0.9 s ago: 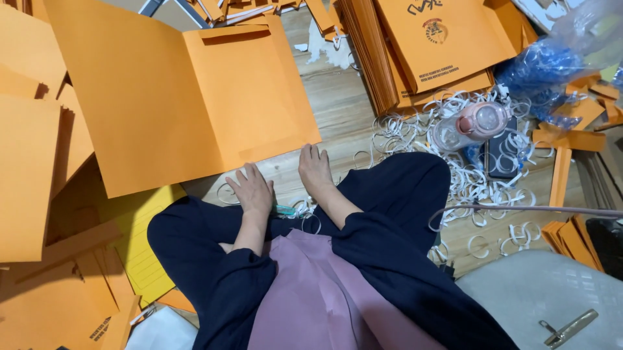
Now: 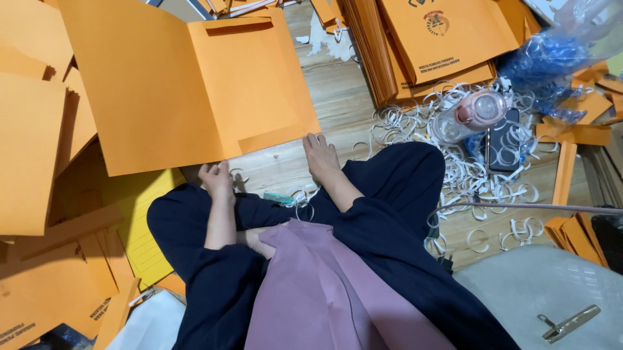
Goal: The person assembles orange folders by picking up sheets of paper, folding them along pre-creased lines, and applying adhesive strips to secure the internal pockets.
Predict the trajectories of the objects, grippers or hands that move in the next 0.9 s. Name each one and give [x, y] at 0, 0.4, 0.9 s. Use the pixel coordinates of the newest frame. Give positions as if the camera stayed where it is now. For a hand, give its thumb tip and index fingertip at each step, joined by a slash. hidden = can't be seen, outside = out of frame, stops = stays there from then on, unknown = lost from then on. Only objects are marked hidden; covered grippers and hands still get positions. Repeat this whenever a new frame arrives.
left hand: [228, 161]/[207, 164] [201, 156]/[192, 162] [206, 154]/[207, 160]

